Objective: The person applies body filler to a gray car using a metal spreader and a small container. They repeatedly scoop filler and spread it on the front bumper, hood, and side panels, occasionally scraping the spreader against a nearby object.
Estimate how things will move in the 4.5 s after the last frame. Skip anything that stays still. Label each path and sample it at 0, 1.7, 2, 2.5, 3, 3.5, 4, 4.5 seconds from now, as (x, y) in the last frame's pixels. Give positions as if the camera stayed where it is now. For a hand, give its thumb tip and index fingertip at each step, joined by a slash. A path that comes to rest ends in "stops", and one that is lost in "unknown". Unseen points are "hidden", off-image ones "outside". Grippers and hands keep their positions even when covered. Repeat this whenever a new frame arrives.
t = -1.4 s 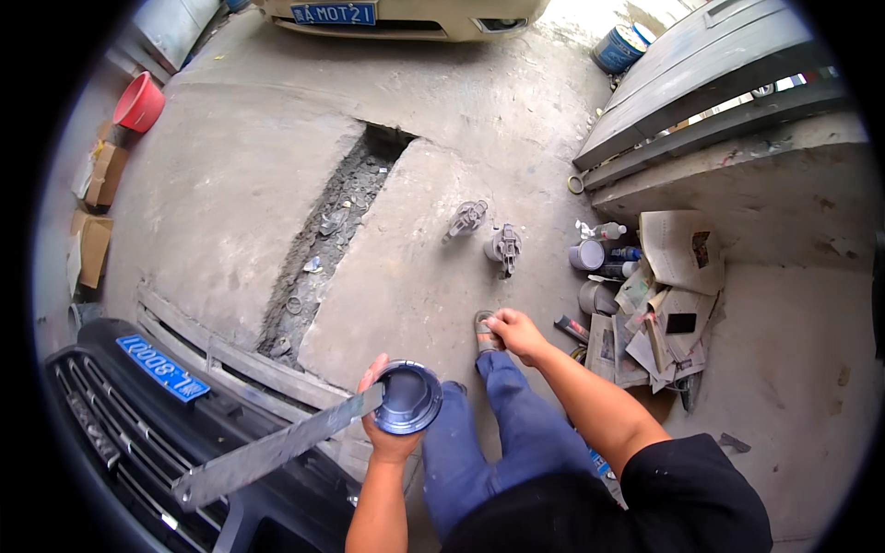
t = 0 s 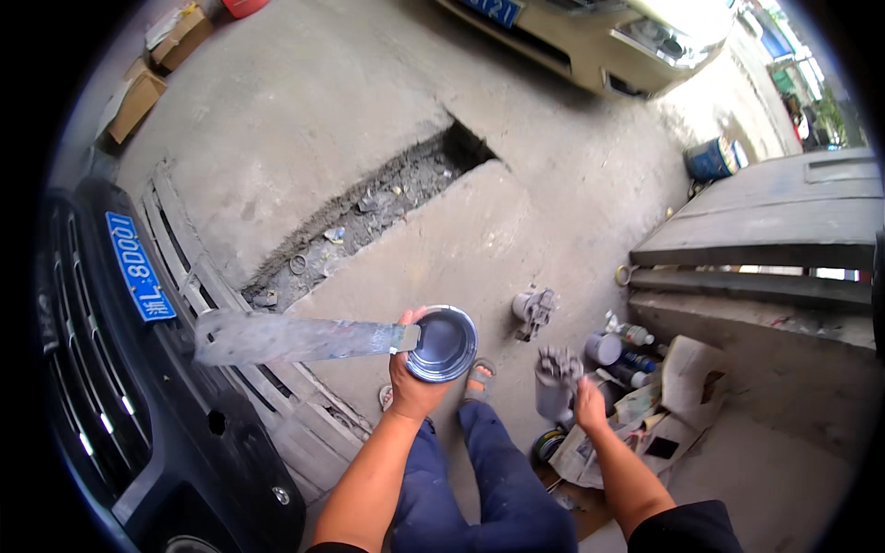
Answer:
small cup of blue-gray paint: (440, 344) outside outside outside outside outside (454, 476) (364, 379)
long flat metal stirring stick: (307, 337) (750, 513) (765, 500) (778, 481) (770, 485) (747, 464) (343, 429) (284, 409)
paint can with gray pouring lid: (557, 383) outside outside hidden hidden hidden (621, 467) (525, 270)
left hand: (462, 357)/(408, 312) outside outside outside outside outside/(587, 551) (474, 487)/(436, 450) (361, 385)/(321, 359)

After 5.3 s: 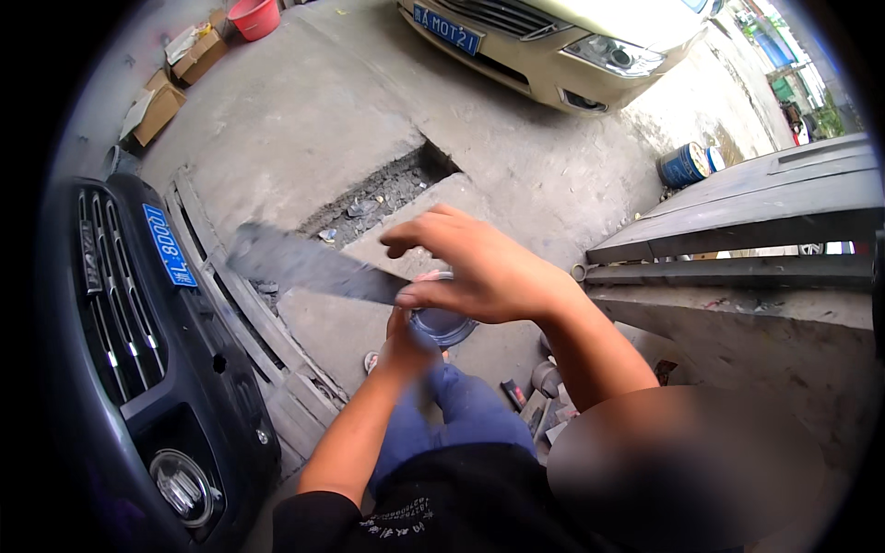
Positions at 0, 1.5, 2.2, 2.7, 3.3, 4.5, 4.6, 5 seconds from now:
small cup of blue-gray paint: (442, 318) (350, 352) (358, 358) (368, 363) (371, 369) (385, 365) (382, 366) (380, 372)
long flat metal stirring stick: (325, 270) (362, 302) (418, 459) (386, 437) (392, 431) (404, 402) (436, 471) (429, 443)
left hand: (456, 331)/(430, 283) (375, 371)/(315, 321) (379, 388)/(331, 322) (386, 390)/(342, 327) (392, 394)/(343, 332) (403, 394)/(363, 327) stops
right hand: (410, 288)/(396, 246) (357, 370)/(345, 366) (374, 430)/(356, 429) (364, 428)/(348, 420) (379, 429)/(348, 426) (395, 417)/(378, 414) (389, 451)/(380, 441) (415, 461)/(396, 454)

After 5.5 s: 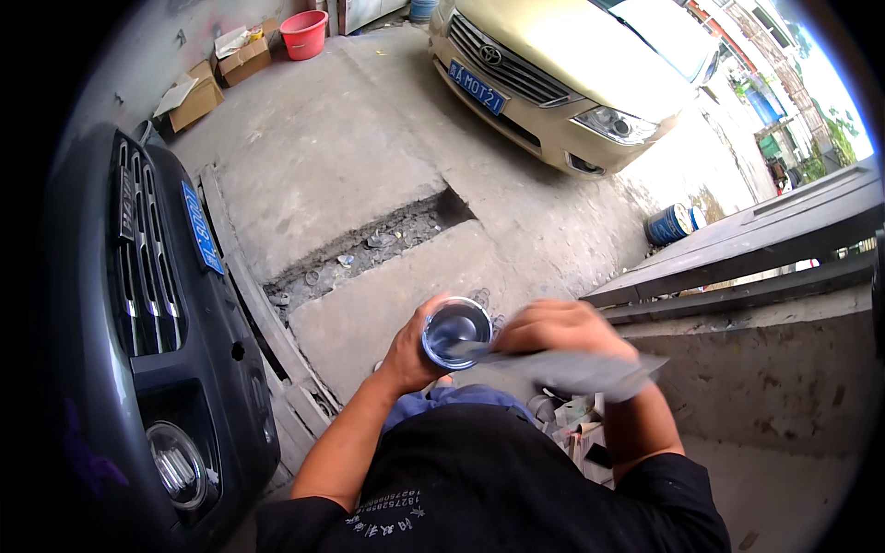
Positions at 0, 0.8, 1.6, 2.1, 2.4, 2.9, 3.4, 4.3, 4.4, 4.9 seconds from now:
small cup of blue-gray paint: (456, 333) (447, 326) (460, 322) (455, 325) (455, 325) (443, 315) (452, 314) (457, 323) (447, 324) (466, 330)
long flat metal stirring stick: (556, 366) (558, 348) (528, 317) (614, 292) (617, 297) (544, 321) (587, 254) (592, 262) (510, 360) (600, 267)
left hand: (466, 363)/(450, 298) (459, 351)/(430, 292) (475, 348)/(448, 284) (470, 353)/(444, 290) (470, 351)/(442, 291) (466, 343)/(426, 284) (469, 345)/(434, 283) (473, 355)/(446, 292) (476, 356)/(448, 290) (480, 356)/(453, 294)
right hand: (523, 348)/(515, 337) (524, 338)/(527, 332) (518, 322)/(509, 309) (550, 323)/(549, 315) (550, 323)/(550, 317) (506, 332)/(506, 323) (539, 299)/(534, 285) (539, 306)/(534, 296) (512, 337)/(508, 325) (542, 315)/(539, 305)

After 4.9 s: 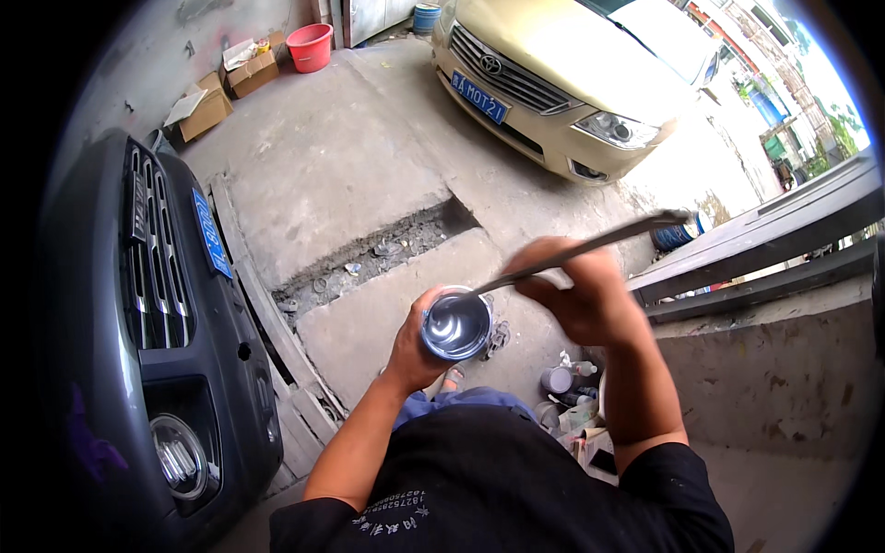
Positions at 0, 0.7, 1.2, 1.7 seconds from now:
small cup of blue-gray paint: (456, 324) (463, 329) (421, 344) (308, 395)
long flat metal stirring stick: (574, 250) (560, 277) (497, 363) (251, 342)
left hand: (471, 350)/(442, 289) (483, 349)/(449, 292) (451, 363)/(393, 316) (337, 402)/(275, 379)
right hand: (518, 299)/(514, 288) (526, 306)/(529, 298) (467, 348)/(467, 342) (273, 399)/(255, 397)

